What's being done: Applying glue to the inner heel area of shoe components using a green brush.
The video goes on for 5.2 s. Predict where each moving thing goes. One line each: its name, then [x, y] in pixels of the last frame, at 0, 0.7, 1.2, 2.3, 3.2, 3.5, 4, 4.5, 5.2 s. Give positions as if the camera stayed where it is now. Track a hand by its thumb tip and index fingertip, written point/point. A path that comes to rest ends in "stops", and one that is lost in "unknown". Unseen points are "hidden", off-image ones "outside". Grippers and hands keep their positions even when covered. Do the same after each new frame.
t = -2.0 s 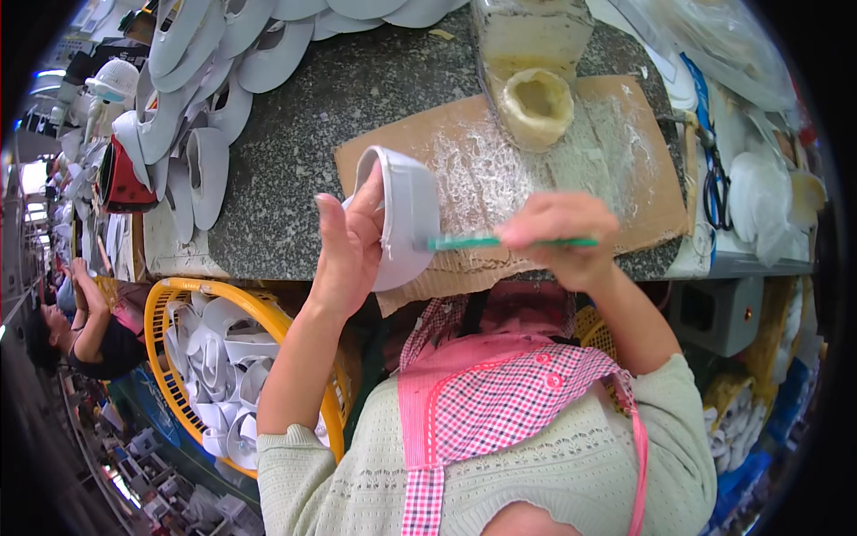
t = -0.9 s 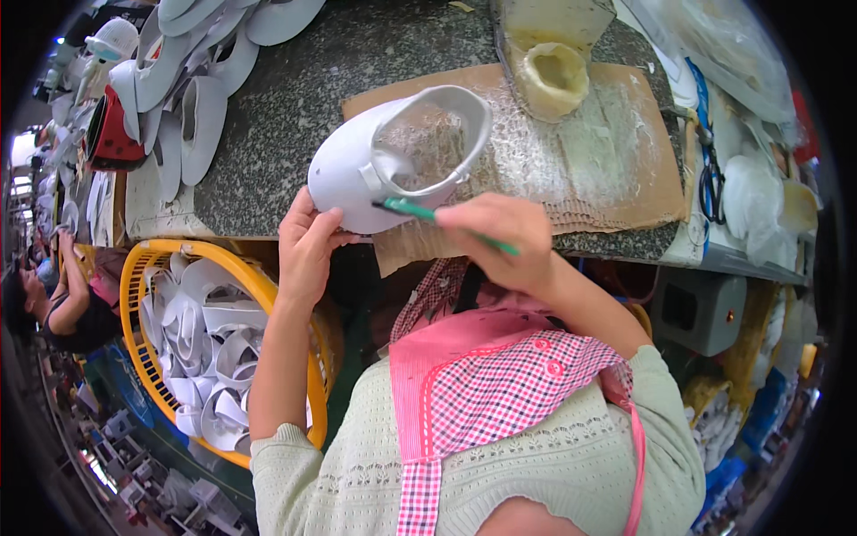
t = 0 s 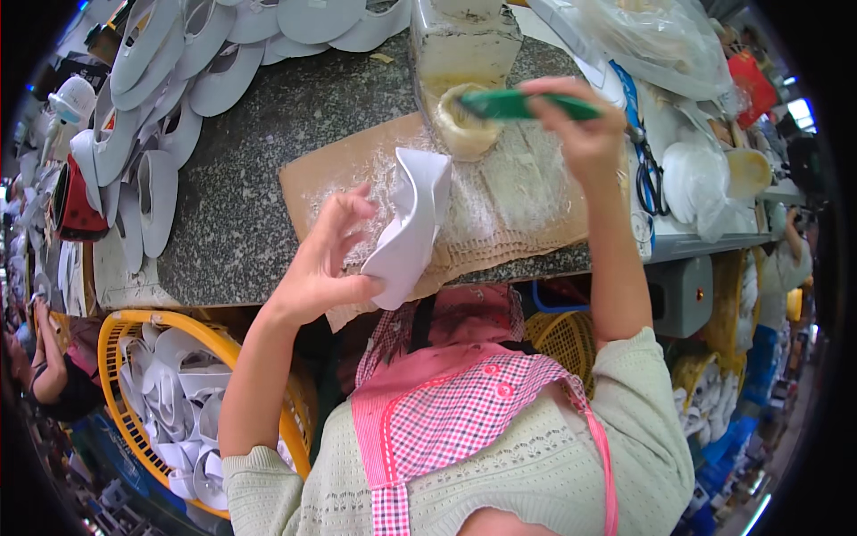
green glue brush: [525, 106] [502, 203] [436, 261] [414, 157] [331, 249] [365, 251] [345, 219] [407, 230] [466, 242]
white shoe upper: [408, 228] [360, 187] [404, 197] [370, 182] [334, 229] [336, 229] [339, 232] [339, 226] [67, 262]
left hand: [374, 286]/[367, 193] [295, 184]/[307, 156] [358, 218]/[376, 181] [375, 296]/[384, 277] [349, 311]/[350, 293] [350, 311]/[344, 299] [349, 308]/[344, 301] [350, 307]/[344, 297] [79, 306]/[74, 304]
right hand: [525, 106]/[519, 92] [513, 212]/[513, 202] [447, 270]/[436, 262] [410, 162]/[400, 153] [353, 242]/[331, 248] [381, 254]/[361, 262] [359, 237]/[341, 238] [389, 229]/[383, 223] [481, 212]/[473, 209]

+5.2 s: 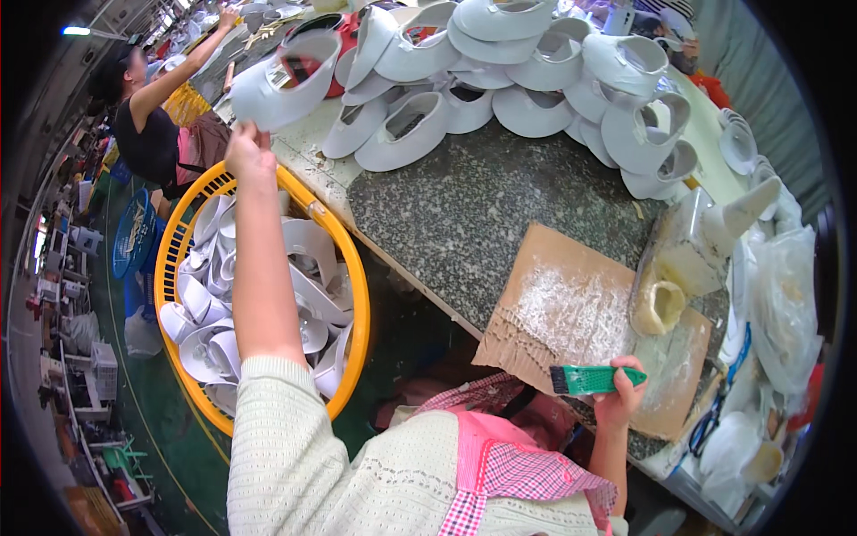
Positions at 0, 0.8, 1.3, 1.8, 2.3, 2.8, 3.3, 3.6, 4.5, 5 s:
green glue brush: [596, 381] [600, 373] [612, 381] [688, 331] [615, 347] [615, 318] [700, 333] [674, 357] [681, 332] [660, 352]
white shoe upper: [285, 80] [302, 134] stops
white shoe upper: hidden hidden [303, 290] [509, 243] [562, 306] [554, 313] [557, 291] [575, 286] [575, 279] [567, 304]
left hand: [253, 119]/[249, 112] [243, 200]/[234, 192] [279, 283]/[283, 254] [446, 231]/[455, 187] [505, 322]/[519, 313] [511, 343]/[524, 330] [547, 302]/[555, 273] [578, 284]/[566, 270] [579, 290]/[563, 278] [581, 311]/[585, 285]
right hand: [621, 370]/[616, 364] [625, 370]/[624, 358] [636, 379]/[639, 369] [692, 329]/[698, 319] [624, 351]/[629, 338] [614, 332]/[613, 322] [694, 339]/[699, 328] [686, 355]/[690, 342] [684, 336]/[690, 323] [664, 359]/[673, 348]

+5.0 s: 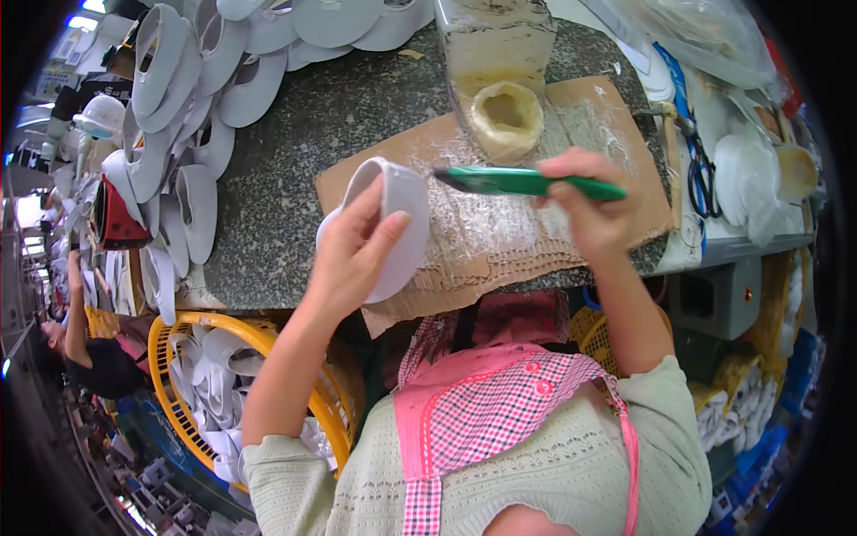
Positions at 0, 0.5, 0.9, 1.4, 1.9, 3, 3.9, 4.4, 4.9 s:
green glue brush: [528, 182] [454, 280] [442, 291] [459, 235] [592, 143] [550, 142] [451, 182] [398, 224] [395, 268]
white shoe upper: [386, 228] [390, 225] [386, 225] [390, 218] [395, 218] [302, 172] [421, 198] [393, 227] [388, 231]
left hand: [401, 223]/[394, 189] [283, 207]/[388, 173] [326, 255]/[318, 241] [339, 274]/[328, 251] [351, 259]/[342, 222] [257, 235]/[261, 178] [409, 308]/[414, 286] [379, 308]/[378, 292] [375, 314]/[372, 297]
right hand: [544, 185]/[542, 164] [467, 274]/[458, 266] [455, 292]/[442, 280] [472, 244]/[451, 236] [608, 135]/[599, 119] [567, 143]/[559, 128] [447, 179]/[440, 173] [404, 226]/[384, 221] [402, 270]/[385, 273]

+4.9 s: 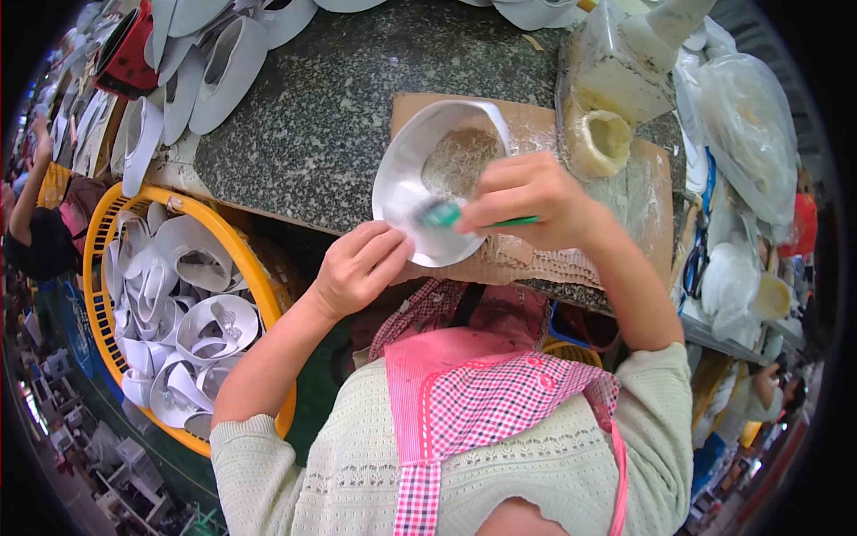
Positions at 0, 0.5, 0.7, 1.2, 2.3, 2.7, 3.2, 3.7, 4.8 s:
green glue brush: [477, 217] [466, 200] [503, 250] [560, 259] [560, 222] [571, 241] [671, 171] [555, 145] [675, 189]
white shoe upper: [435, 181] [437, 183] [444, 186] [435, 185] [172, 42] stops
white shoe upper: hidden hidden hidden hidden [189, 245] [189, 234] [487, 120] [473, 171] [403, 58]
left hand: [397, 258]/[409, 239] [389, 254]/[406, 236] [397, 261]/[408, 241] [420, 258]/[427, 251] [153, 225]/[137, 216] [217, 249]/[213, 253] [405, 184]/[429, 151] [443, 245]/[435, 212] [390, 122]/[380, 85]
right hand: [479, 223]/[468, 217] [475, 232]/[463, 226] [498, 260]/[485, 252] [578, 241]/[576, 223] [584, 211]/[576, 196] [605, 230]/[600, 216] [669, 170]/[672, 156] [554, 165]/[550, 148] [686, 191]/[687, 181]

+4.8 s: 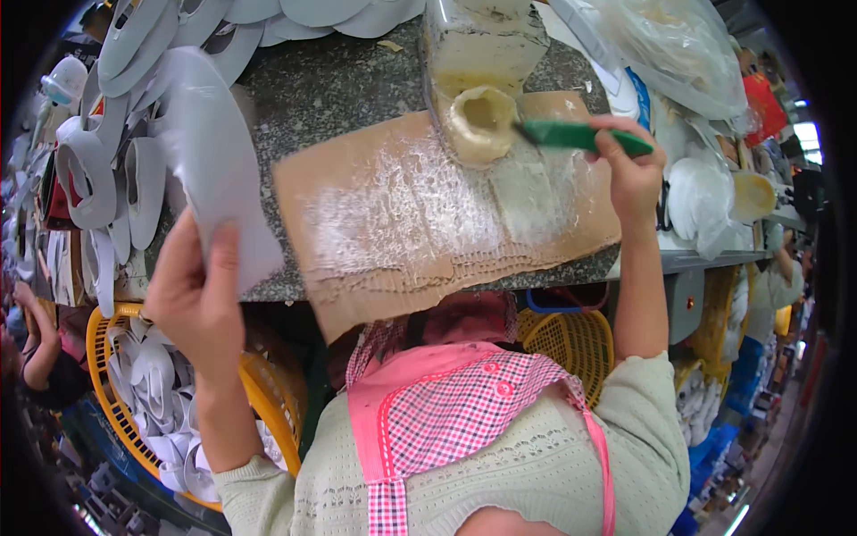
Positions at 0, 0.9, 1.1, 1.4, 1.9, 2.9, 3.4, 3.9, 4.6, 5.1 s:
green glue brush: [583, 137] [396, 191] [421, 266] [529, 140] [504, 182] [426, 281] [383, 332] [490, 215] [557, 185] [421, 231]
white shoe upper: [217, 167] [298, 192] [305, 188] [339, 201] [335, 220] [331, 217] [326, 219] [339, 215] [315, 168] [372, 166]
left hand: [236, 224]/[220, 192] [198, 208]/[323, 169] [196, 202]/[315, 167] [341, 241]/[314, 228] [364, 218]/[355, 176] [278, 242]/[258, 225] [288, 274]/[289, 241] [307, 279]/[307, 242] [251, 206]/[243, 158] [322, 191]/[345, 136]
right hand: [596, 133]/[592, 121] [410, 192]/[394, 182] [434, 268]/[420, 261] [552, 131]/[553, 110] [534, 177]/[526, 158] [436, 283]/[432, 269] [401, 342]/[385, 342] [491, 219]/[489, 204] [569, 185]/[570, 166] [426, 241]/[416, 231]

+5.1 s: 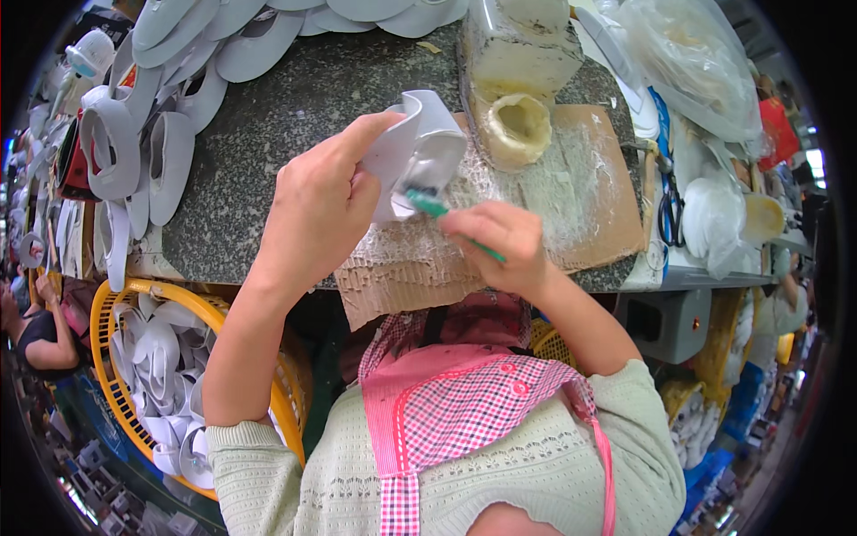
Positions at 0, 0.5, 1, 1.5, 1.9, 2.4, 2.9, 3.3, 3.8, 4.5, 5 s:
green glue brush: [453, 222] [615, 143] [467, 218] [386, 222] [368, 220] [431, 282] [419, 241] [506, 281] [496, 258] [492, 226] [500, 227]
white shoe upper: [415, 154] [392, 160] [404, 181] [379, 213] [366, 215] [390, 234] [372, 223] [242, 64] [114, 49] hidden hidden
white shoe upper: hidden hidden hidden hidden hidden hidden hidden hidden hidden [151, 353] [169, 333]
left hand: [365, 173]/[391, 123] [379, 249]/[397, 221] [400, 297]/[412, 280] [342, 282]/[351, 272] [338, 279]/[347, 271] [337, 286]/[343, 276] [382, 311]/[381, 298] [159, 91]/[158, 64] [118, 69]/[115, 69] [169, 336]/[157, 331] [84, 351]/[114, 302]
right hand: [456, 233]/[449, 222] [632, 132]/[625, 124] [469, 193]/[464, 184] [400, 231]/[381, 224] [383, 216]/[365, 212] [440, 291]/[423, 294] [423, 247]/[412, 233] [528, 258]/[519, 247] [515, 241]/[509, 233] [514, 207]/[505, 193] [527, 213]/[520, 197]

